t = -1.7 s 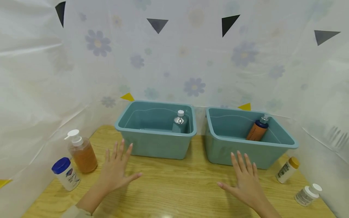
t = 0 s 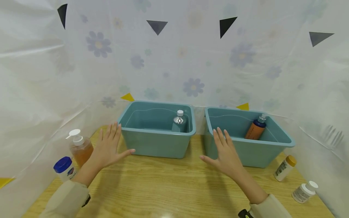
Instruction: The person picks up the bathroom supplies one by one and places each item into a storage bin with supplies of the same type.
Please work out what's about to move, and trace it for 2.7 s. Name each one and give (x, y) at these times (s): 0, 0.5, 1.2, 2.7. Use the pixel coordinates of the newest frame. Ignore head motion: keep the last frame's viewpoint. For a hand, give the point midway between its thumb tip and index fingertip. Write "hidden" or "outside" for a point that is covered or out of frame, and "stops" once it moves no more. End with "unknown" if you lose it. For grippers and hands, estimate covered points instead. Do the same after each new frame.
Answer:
right hand: (209, 144) (199, 138) (190, 131) (188, 123)

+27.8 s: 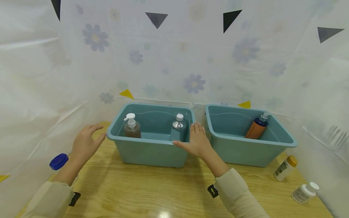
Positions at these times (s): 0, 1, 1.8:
left hand: (106, 130) (88, 140) (75, 149)

